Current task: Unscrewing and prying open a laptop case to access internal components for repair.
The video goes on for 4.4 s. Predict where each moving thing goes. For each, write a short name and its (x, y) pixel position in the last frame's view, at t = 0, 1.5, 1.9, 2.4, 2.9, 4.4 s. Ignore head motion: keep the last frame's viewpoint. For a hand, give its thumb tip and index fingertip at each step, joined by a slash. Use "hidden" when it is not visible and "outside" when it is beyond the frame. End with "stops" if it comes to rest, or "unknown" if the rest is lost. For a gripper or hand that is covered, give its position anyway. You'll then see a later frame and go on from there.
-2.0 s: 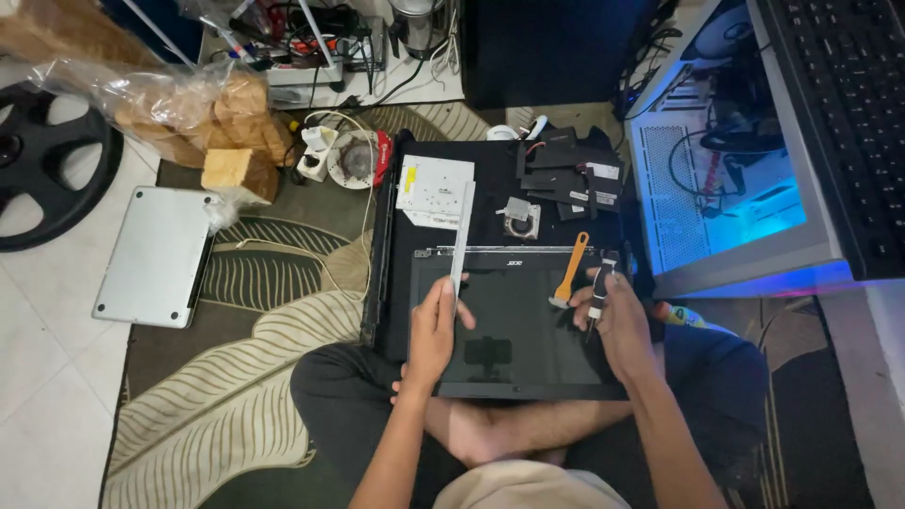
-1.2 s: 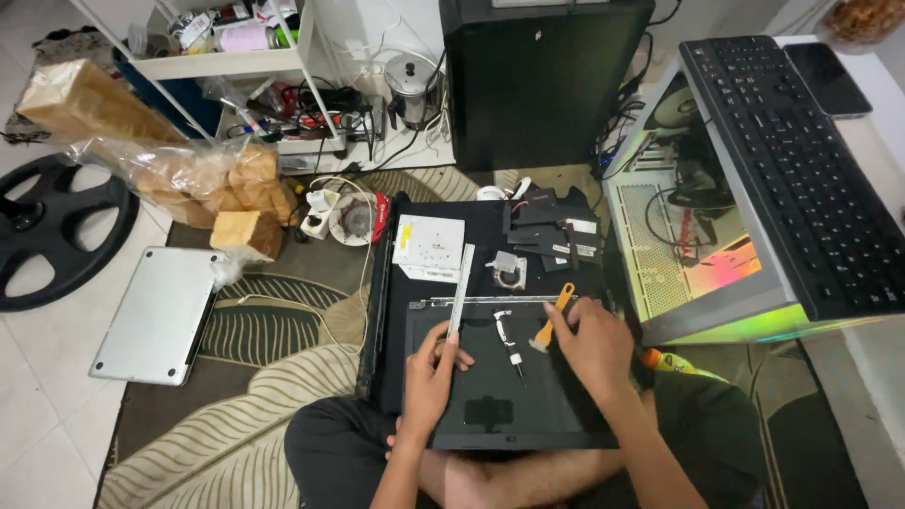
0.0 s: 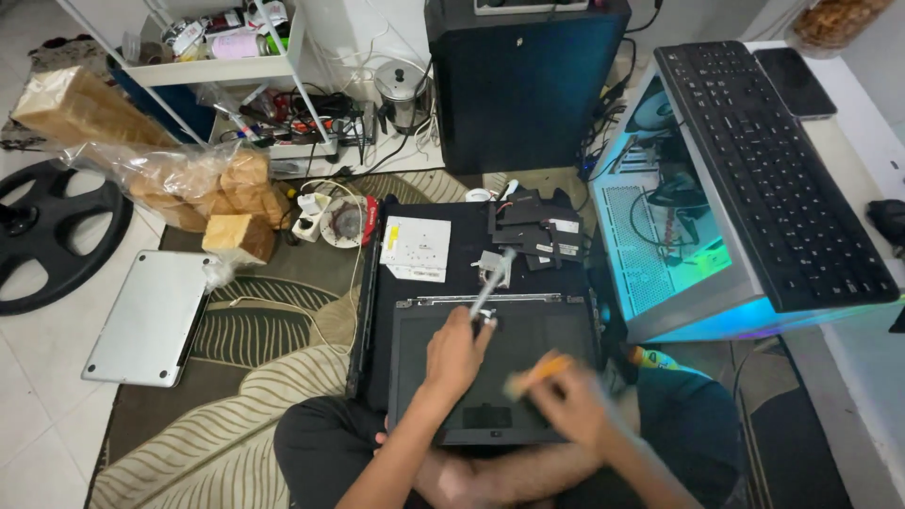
silver hinge cover strip: (478, 304) (361, 418) (364, 416) (361, 416) (366, 417) (356, 425)
small orange brush: (542, 373) (538, 309) (525, 325) (421, 422) (493, 384) (417, 341)
black and white ribbon cable: (485, 318) (374, 439) (376, 438) (373, 438) (377, 440) (367, 449)
left hand: (489, 325)/(469, 326) (400, 431)/(393, 424) (402, 429)/(392, 432) (395, 431)/(390, 427) (400, 432)/(393, 429) (389, 442)/(389, 434)
right hand: (535, 388)/(530, 382) (532, 320)/(535, 318) (510, 336)/(522, 336) (412, 430)/(417, 424) (488, 403)/(480, 407) (415, 357)/(421, 358)

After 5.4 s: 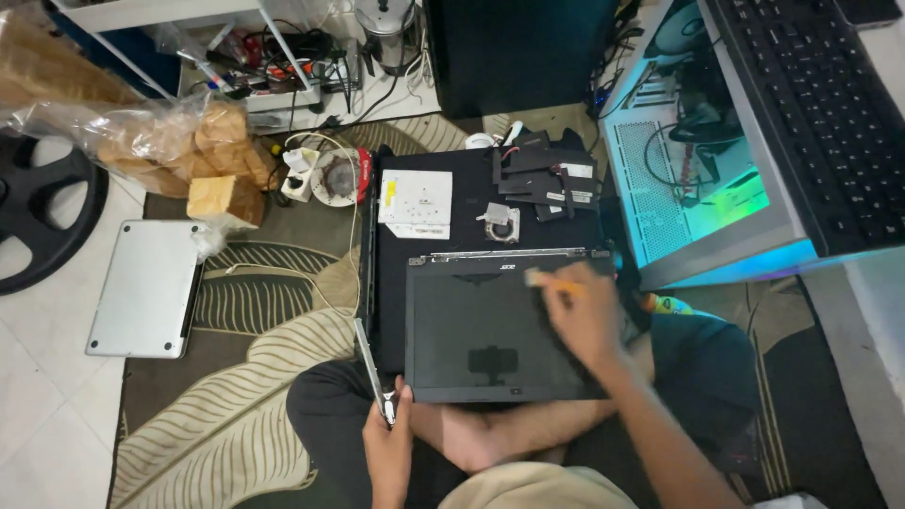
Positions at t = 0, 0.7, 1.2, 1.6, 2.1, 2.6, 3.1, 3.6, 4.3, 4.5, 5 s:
silver hinge cover strip: (378, 387) (370, 386) (365, 390) (452, 336) (480, 334) (444, 344) (463, 333) (545, 309) (501, 261) stops
small orange brush: (561, 286) (611, 328) (586, 221) (498, 221) (492, 235) stops
black and white ribbon cable: (390, 407) (382, 410) (389, 410) (465, 356) (499, 353) (485, 213) (485, 224) stops
left hand: (407, 396)/(412, 403) (402, 400)/(403, 402) (379, 402)/(395, 387) (453, 345)/(470, 324) (490, 346)/(490, 348) (437, 358)/(463, 353) (462, 339)/(481, 333) (538, 356)/(550, 338) (441, 307)/(416, 273) stops
right hand: (551, 286)/(556, 288) (602, 323)/(593, 332) (588, 246)/(594, 234) (511, 228)/(510, 203) (511, 339)/(512, 339) (483, 222)/(485, 207) (492, 250)/(489, 233) (555, 313)/(544, 298) (487, 267)/(484, 263) stops

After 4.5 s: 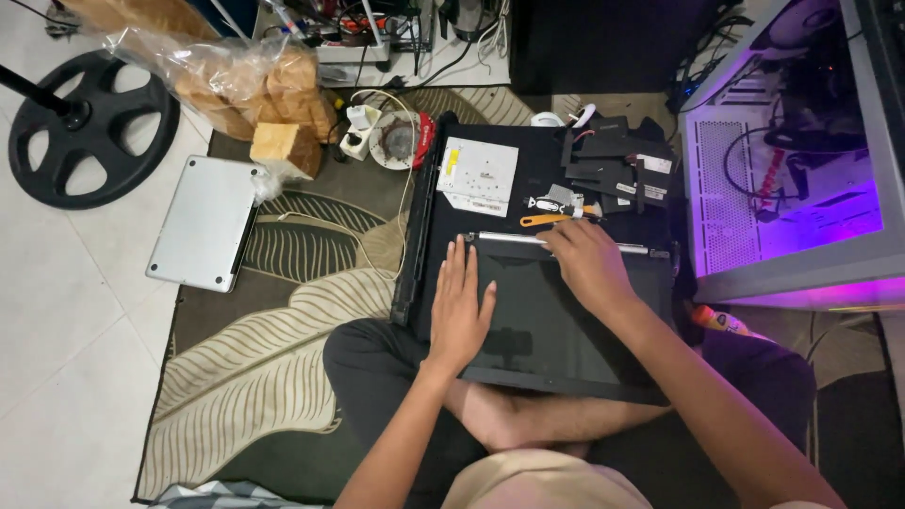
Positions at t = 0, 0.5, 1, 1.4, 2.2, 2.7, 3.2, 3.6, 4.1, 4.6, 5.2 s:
left hand: (493, 283)/(472, 245) (492, 283)/(472, 245) (503, 244)/(500, 220) (490, 222)/(488, 223) (482, 235)/(476, 234) (492, 235)/(489, 238) (499, 239)/(492, 238) stops
right hand: (547, 245)/(544, 242) (547, 246)/(543, 243) (551, 246)/(542, 239) (547, 241)/(543, 240) (563, 246)/(547, 241) (610, 254)/(596, 235) (620, 245)/(620, 246) (615, 244)/(618, 247) (613, 244)/(621, 245) (617, 247)/(625, 243) (608, 249)/(616, 247)

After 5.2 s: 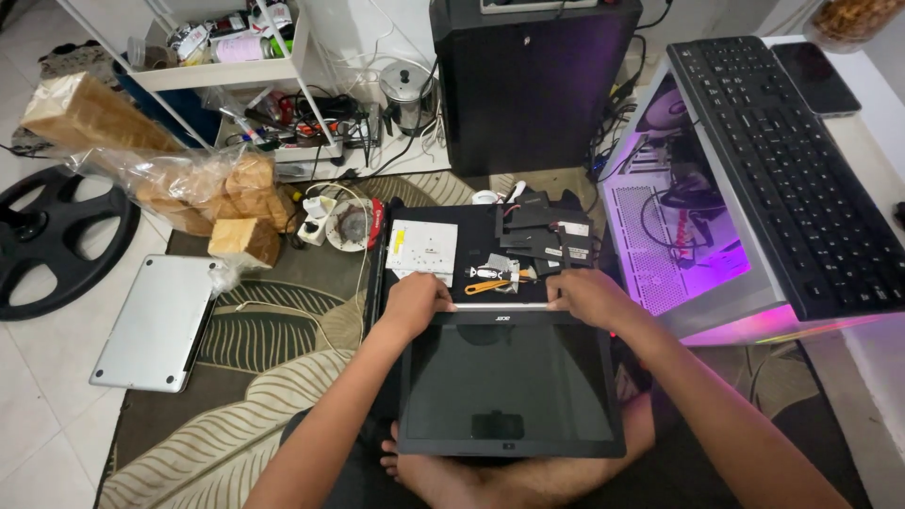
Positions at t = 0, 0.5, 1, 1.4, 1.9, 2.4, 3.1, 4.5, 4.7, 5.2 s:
left hand: (451, 308)/(448, 307) (449, 307)/(445, 308) (448, 306)/(447, 306) (449, 307)/(447, 307) (448, 306)/(446, 307) (465, 311)/(470, 302) (482, 309)/(480, 308) (261, 257)/(313, 275) (372, 364)/(385, 362) (317, 489)/(339, 461)
right hand: (549, 307)/(556, 305) (550, 308)/(556, 305) (548, 305)/(560, 304) (545, 305)/(560, 307) (548, 309)/(561, 306) (537, 307)/(522, 299) (510, 310)/(516, 308) (507, 311)/(511, 308) stops

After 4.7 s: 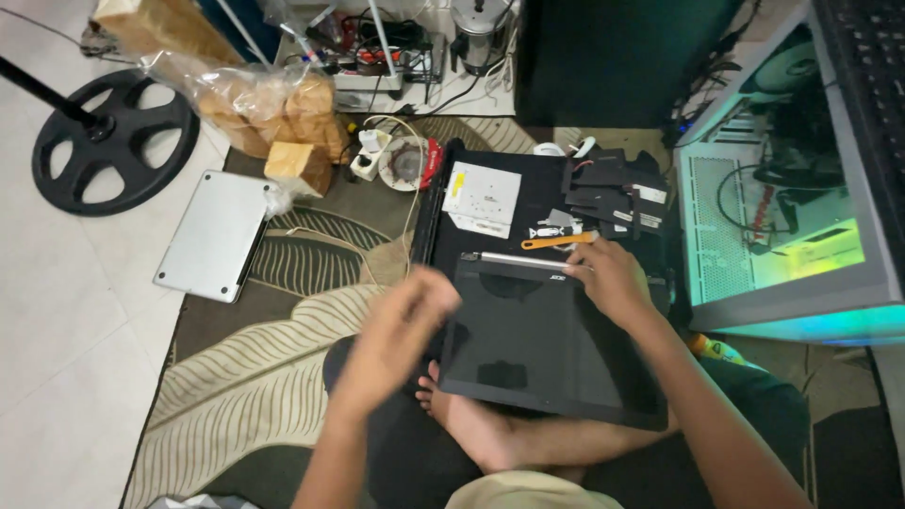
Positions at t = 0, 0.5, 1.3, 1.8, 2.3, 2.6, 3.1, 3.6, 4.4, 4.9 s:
black laptop keyboard frame: (427, 226) (427, 226) (432, 241) (411, 246) (295, 268) (305, 260) (613, 297) (571, 369) (485, 440) (505, 436)
left hand: (442, 299)/(453, 299) (363, 408)/(386, 387) (426, 271)/(420, 254) (394, 278)/(388, 249) (291, 319)/(276, 287) (351, 376)/(328, 312) (568, 423)/(575, 354) (457, 351)/(426, 312) (379, 440)/(390, 422) (403, 436)/(418, 415)
right hand: (567, 271)/(572, 268) (568, 275)/(570, 266) (699, 407)/(704, 397) (699, 400)/(705, 395) (695, 413)/(702, 405) (526, 428)/(571, 399) (648, 397)/(652, 390) (702, 369)/(656, 344) (579, 244)/(568, 237) (559, 256)/(559, 246)

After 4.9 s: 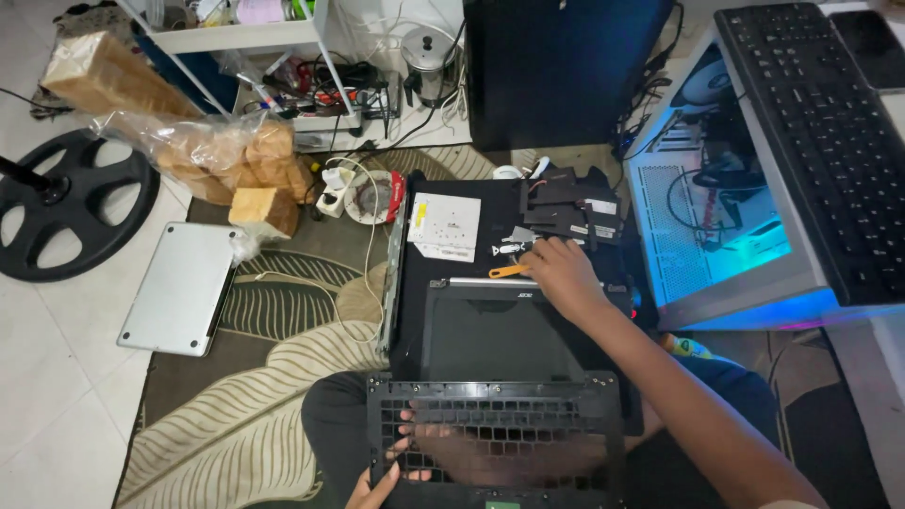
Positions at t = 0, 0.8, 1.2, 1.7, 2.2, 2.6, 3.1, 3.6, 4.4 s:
small orange brush: (518, 269) (546, 404) (563, 345) (468, 357) (473, 303) (683, 294) (750, 285) (641, 316) (555, 359)
black laptop keyboard frame: (495, 455) (543, 375) (547, 375) (544, 376) (543, 377) (543, 376) (553, 322) (560, 321) (554, 326)
left hand: (394, 468)/(407, 445) (464, 381)/(470, 349) (444, 340)/(466, 331) (445, 337)/(441, 314) (443, 346)/(439, 320) (440, 343)/(440, 317) (443, 362)/(456, 338) (453, 371)/(463, 353) (447, 377)/(459, 362)
right hand: (527, 271)/(526, 261) (537, 417)/(535, 410) (556, 364)/(545, 360) (459, 373)/(467, 365) (458, 309)/(465, 307) (668, 291)/(675, 299) (722, 270)/(733, 275) (613, 310)/(613, 325) (529, 364)/(522, 351)

